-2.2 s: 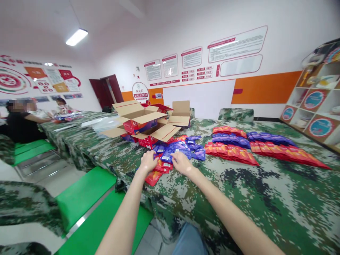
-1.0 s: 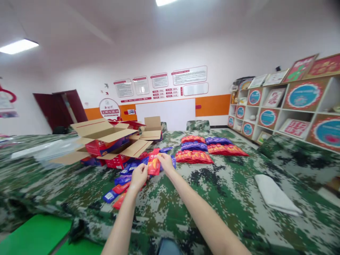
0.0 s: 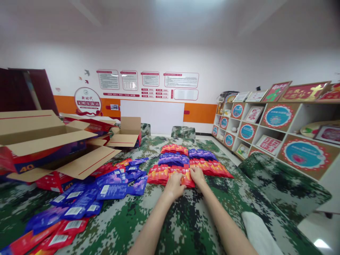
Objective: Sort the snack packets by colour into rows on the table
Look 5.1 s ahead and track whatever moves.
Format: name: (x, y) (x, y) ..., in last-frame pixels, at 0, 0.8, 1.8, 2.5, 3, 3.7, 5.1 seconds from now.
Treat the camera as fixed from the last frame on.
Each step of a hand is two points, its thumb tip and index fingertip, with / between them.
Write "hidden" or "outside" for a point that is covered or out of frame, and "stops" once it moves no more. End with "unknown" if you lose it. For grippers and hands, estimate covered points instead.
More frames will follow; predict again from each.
blue snack packet: (112, 191) (112, 191) (112, 191) (116, 192) (141, 204) (161, 217) hidden
left hand: (184, 186)/(185, 179) (183, 183)/(185, 177) (179, 181)/(182, 180) (109, 201)/(122, 188) (139, 205)/(142, 193) (163, 246)/(169, 218) (152, 228)/(160, 211)
right hand: (191, 169)/(190, 174) (186, 168)/(184, 164) (182, 172)/(180, 167) (139, 203)/(136, 188) (145, 197)/(149, 182) (166, 217)/(163, 203) (133, 197)/(130, 195)

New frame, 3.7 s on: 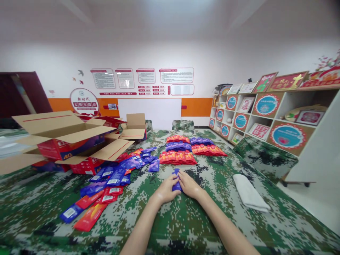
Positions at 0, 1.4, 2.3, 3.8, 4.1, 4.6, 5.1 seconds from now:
blue snack packet: (176, 181) hidden (170, 178) stops
blue snack packet: (154, 166) (152, 167) (181, 176) (177, 173) (176, 173) (175, 175) (179, 173)
left hand: (180, 194)/(182, 179) (172, 185)/(175, 176) (172, 189)/(175, 176) (172, 186)/(176, 177) (172, 186)/(177, 176) (166, 178)/(166, 166) (136, 163)/(137, 156)
right hand: (180, 180)/(177, 173) (154, 170)/(151, 169) (187, 185)/(180, 180) (177, 185)/(175, 174) (177, 185)/(175, 175) (178, 180)/(177, 167) (148, 172)/(145, 162)

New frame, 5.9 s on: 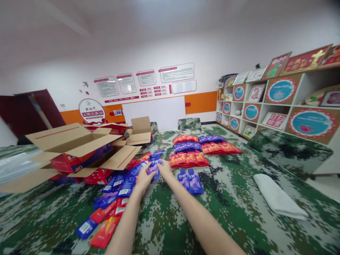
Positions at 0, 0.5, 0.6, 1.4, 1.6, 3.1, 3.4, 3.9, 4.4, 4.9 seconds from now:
blue snack packet: (154, 169) (201, 174) (206, 180) (203, 182) stops
blue snack packet: hidden hidden hidden hidden hidden (146, 170) (138, 169) (140, 164) (180, 167) (213, 179)
left hand: (155, 172)/(151, 162) (205, 185)/(202, 172) (210, 190)/(206, 177) (207, 197)/(205, 182) (209, 199)/(208, 183) (144, 174)/(143, 163) (139, 174)/(137, 166) (138, 166)/(139, 161) (178, 165)/(175, 159) (222, 196)/(214, 176)
right hand: (158, 164)/(157, 165) (203, 169)/(200, 168) (208, 173)/(204, 170) (208, 178)/(207, 171) (205, 179)/(198, 171) (154, 171)/(149, 166) (142, 172)/(136, 166) (144, 162)/(141, 162) (184, 162)/(180, 159) (219, 173)/(215, 167)

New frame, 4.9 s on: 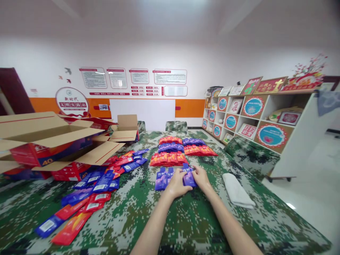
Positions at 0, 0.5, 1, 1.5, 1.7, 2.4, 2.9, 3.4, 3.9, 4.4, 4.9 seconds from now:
blue snack packet: (104, 182) (104, 182) (104, 182) (104, 182) (104, 182) (107, 179) (103, 174) (163, 174) (197, 179) stops
left hand: (193, 190)/(189, 173) (193, 193)/(192, 181) (192, 196)/(194, 183) (191, 196)/(191, 182) (191, 197)/(190, 182) (103, 196)/(113, 178) (101, 177)/(104, 167) unknown
right hand: (194, 171)/(192, 166) (194, 175)/(190, 172) (189, 176)/(184, 170) (188, 177)/(184, 171) (188, 176)/(184, 170) (120, 185)/(114, 176) (118, 182)/(115, 172) (167, 168)/(168, 159) (199, 175)/(196, 169) (199, 175)/(196, 168) (195, 176)/(191, 170)

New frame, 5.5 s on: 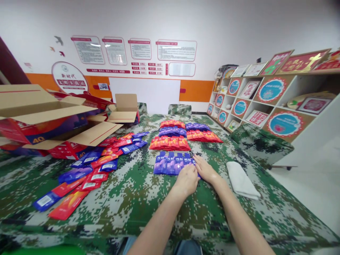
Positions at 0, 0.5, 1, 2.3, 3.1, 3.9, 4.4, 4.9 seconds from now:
blue snack packet: (129, 149) (129, 149) (128, 149) (148, 145) (165, 162) (163, 161) (160, 164) (160, 162)
left hand: (200, 178)/(199, 171) (199, 180)/(197, 172) (136, 155)/(138, 145) (142, 149)/(143, 143) (166, 176)/(165, 163) (162, 171)/(166, 163) (162, 171)/(166, 166) (158, 168)/(162, 162)
right hand: (196, 164)/(193, 157) (196, 163)/(193, 157) (153, 150)/(148, 143) unknown

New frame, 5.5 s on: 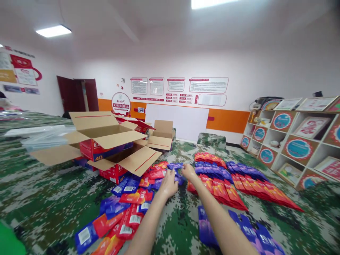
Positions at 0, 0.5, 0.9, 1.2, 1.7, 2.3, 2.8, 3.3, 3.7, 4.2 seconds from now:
blue snack packet: (176, 166) (178, 164) (180, 162) (191, 174) (236, 218) (243, 238) (241, 241) (238, 238) (233, 237) (235, 241)
right hand: (184, 171)/(182, 170) (181, 166)/(181, 166) (185, 162)/(187, 156) (198, 168)/(195, 164) (238, 196)/(236, 199) (244, 219)/(237, 214) (242, 221)/(233, 212) (234, 227)/(226, 215) (233, 227)/(225, 215) (208, 192)/(202, 186)

